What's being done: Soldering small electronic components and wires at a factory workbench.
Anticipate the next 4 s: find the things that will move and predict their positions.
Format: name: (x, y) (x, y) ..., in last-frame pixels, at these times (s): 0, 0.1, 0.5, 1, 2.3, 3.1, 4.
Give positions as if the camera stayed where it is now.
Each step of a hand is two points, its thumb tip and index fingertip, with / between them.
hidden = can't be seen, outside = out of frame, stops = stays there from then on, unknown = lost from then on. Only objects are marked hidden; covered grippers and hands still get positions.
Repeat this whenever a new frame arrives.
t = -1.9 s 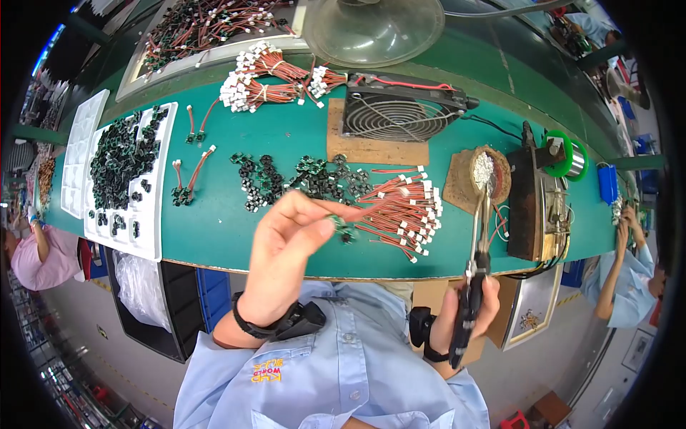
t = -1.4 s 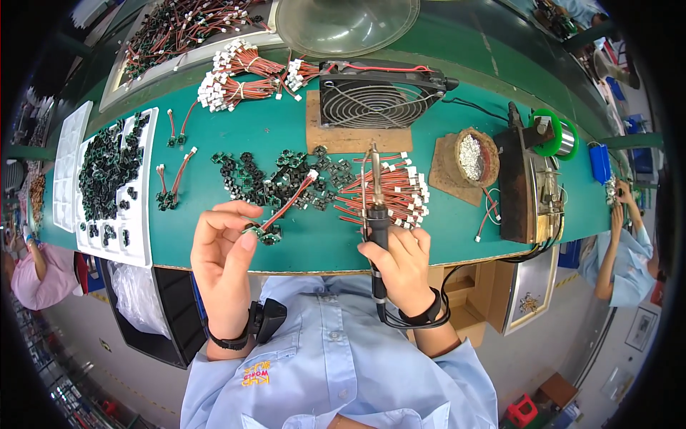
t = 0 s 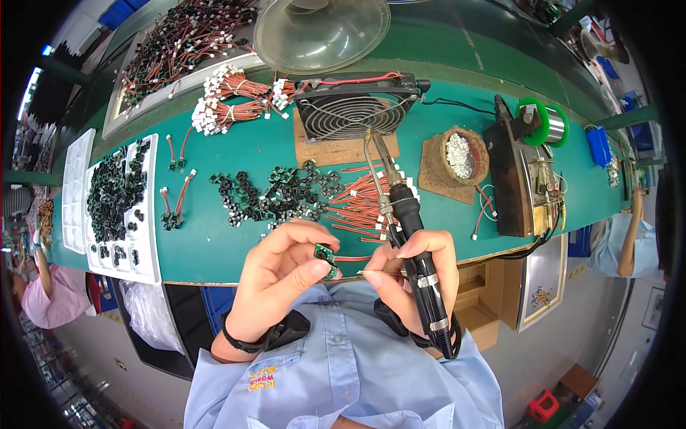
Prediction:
black soldering iron: (403, 201) (403, 198) (386, 202) (381, 204) (379, 199) (399, 187) (385, 295)
small green circuit board with lead: (327, 260) (326, 256) (328, 253) (336, 254) (343, 256) (339, 255) (290, 220)
red-black wire with white connector: (373, 272) (369, 271) (354, 273) (362, 274) (372, 273) (375, 265) (331, 203)
left hand: (327, 266)/(328, 237) (323, 261)/(330, 234) (314, 249)/(334, 228) (313, 252)/(339, 230) (326, 259)/(338, 231) (330, 261)/(329, 246) (297, 228)/(288, 224)
right hand: (369, 276)/(402, 249) (366, 274)/(398, 249) (349, 276)/(378, 256) (343, 281)/(375, 260) (355, 274)/(372, 245) (361, 268)/(382, 235) (378, 325)/(385, 307)

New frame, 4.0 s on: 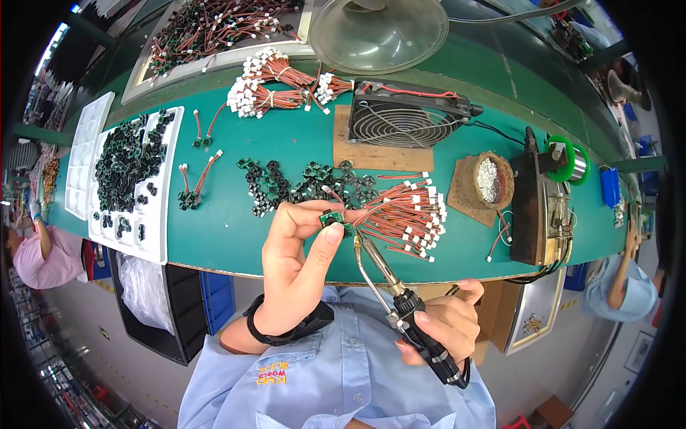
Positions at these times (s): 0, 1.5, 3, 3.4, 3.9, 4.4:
black soldering iron: (408, 306) (411, 309) (435, 243) (406, 237) (461, 224) (458, 228)
small green circuit board with lead: (337, 222) hidden (185, 200) stops
red-black wire with white connector: (377, 210) hidden (208, 175) stops
small green circuit board: hidden hidden (291, 238) (291, 238) (294, 242) (374, 275)
right hand: (396, 334)/(410, 318) (396, 340)/(416, 322) (413, 266)/(424, 262) (401, 264)/(394, 253) (416, 253)/(440, 247) (408, 277)/(447, 261)

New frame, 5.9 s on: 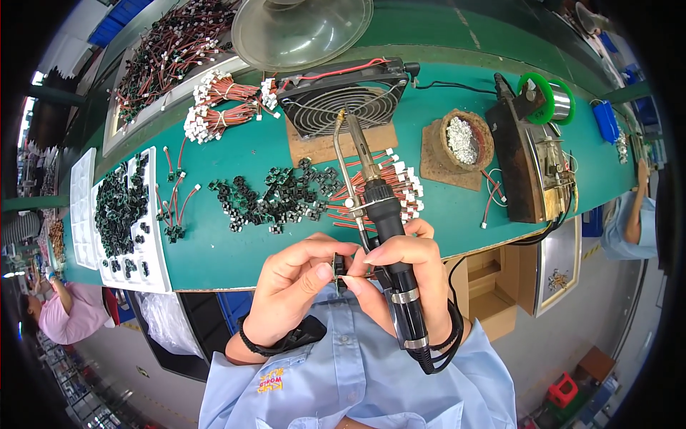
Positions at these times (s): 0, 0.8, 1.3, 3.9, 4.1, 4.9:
black soldering iron: (382, 202) (379, 197) (376, 198) (398, 300) (399, 300) (439, 287)
small green circuit board: (339, 270) (344, 273) (345, 274) hidden (311, 241) (306, 243)
red-black wire with white connector: (364, 276) (370, 275) (370, 276) hidden (340, 217) (336, 217)
right hand: (350, 280)/(369, 261) (351, 281)/(377, 250) (353, 282)/(376, 251) (395, 332)/(400, 313) (394, 332)/(399, 314) (416, 321)/(440, 294)

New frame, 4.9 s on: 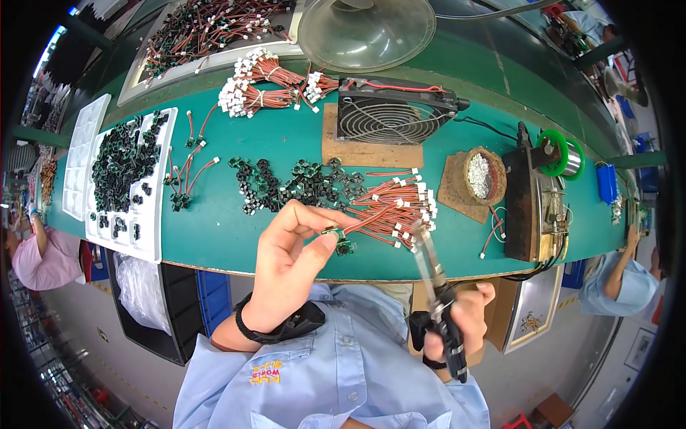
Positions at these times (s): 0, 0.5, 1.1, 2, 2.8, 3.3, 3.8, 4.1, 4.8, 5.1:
black soldering iron: (443, 302) (476, 255) (419, 216) (457, 234) (451, 219) (438, 213) (421, 215) stops
small green circuit board: (339, 239) (307, 234) (276, 237) (346, 248) (357, 255) (364, 259) stops
red-black wire with white connector: (369, 220) (342, 209) (299, 205) hidden (381, 247) (387, 257) (376, 259) stops
red-black wire with white connector: hidden hidden hidden (390, 257) (411, 263) (400, 280) (386, 286) (386, 287) (392, 287) (393, 286)
left hand: (332, 235)/(327, 232) (296, 232)/(294, 228) (266, 237)/(260, 230) (351, 256)/(356, 239) (357, 264)/(356, 234) (362, 253)/(371, 237) (346, 256)/(370, 241) stops
right hand: (415, 331)/(443, 309) (460, 253)/(482, 240) (400, 243)/(399, 228) (408, 268)/(437, 262) (402, 266)/(435, 256) (388, 277)/(426, 263) (371, 288)/(407, 277) (372, 287)/(408, 275) (374, 287)/(410, 269) (374, 285)/(412, 269)

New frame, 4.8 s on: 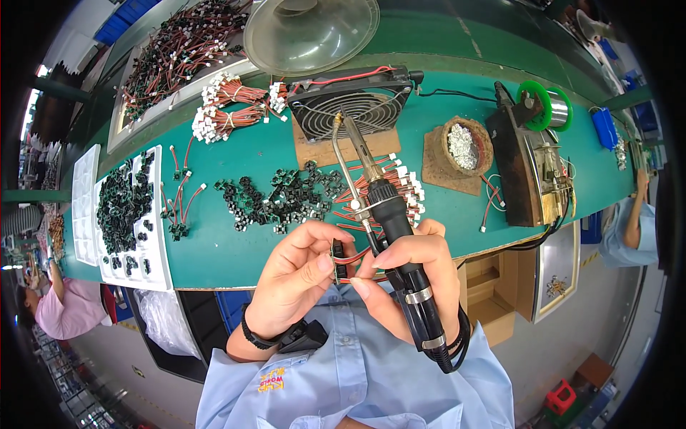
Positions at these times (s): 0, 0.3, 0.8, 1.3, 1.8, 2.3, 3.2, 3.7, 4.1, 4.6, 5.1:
black soldering iron: (385, 199) (384, 199) (390, 201) (384, 201) (384, 203) (384, 204) (379, 206) stops
red-black wire with white connector: (354, 257) (354, 258) (355, 262) (353, 261) (354, 264) (353, 265) stops
left hand: (322, 262)/(344, 237) (321, 260)/(342, 234) (327, 269)/(340, 238) (323, 271)/(334, 242) (325, 272)/(336, 243) (324, 272)/(333, 245) (326, 275)/(332, 246) (322, 273)/(327, 247) (323, 275)/(328, 248) (324, 274)/(330, 245) (327, 273)/(327, 253)

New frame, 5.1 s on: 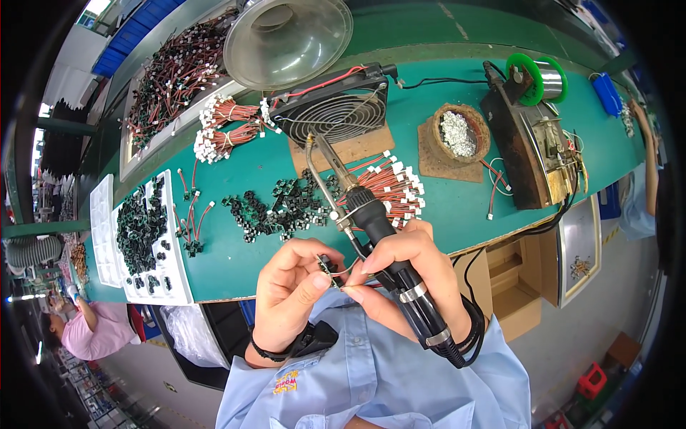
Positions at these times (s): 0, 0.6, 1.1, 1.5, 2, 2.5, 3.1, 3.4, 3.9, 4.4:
black soldering iron: (366, 208) (420, 268) (395, 295) (395, 294) (398, 293) (398, 294) (416, 302) (493, 241) (414, 298) (411, 296)
small green circuit board: (330, 270) (294, 230) (295, 234) (296, 233) (298, 235) (299, 236) (299, 234) (302, 236) (304, 236) (308, 238)
red-black wire with white connector: (346, 269) (296, 204) (289, 207) (288, 207) (289, 208) (290, 209) (301, 211) (310, 215) (299, 212) (300, 212)
red-black wire with white connector: (364, 283) (332, 217) (327, 215) (328, 213) (330, 214) (331, 215) (339, 220) (344, 226) (337, 218) (341, 219)
left hand: (322, 275)/(322, 256) (291, 236)/(288, 232) (295, 240)/(285, 232) (298, 240)/(287, 237) unknown
right hand: (353, 291)/(371, 267) (400, 328)/(420, 284) (394, 326)/(397, 309) (396, 327)/(398, 306) (397, 326)/(401, 305) (396, 326)/(402, 305) (412, 339)/(425, 311) (483, 289)/(512, 243) (406, 336)/(420, 309) (406, 334)/(417, 308)

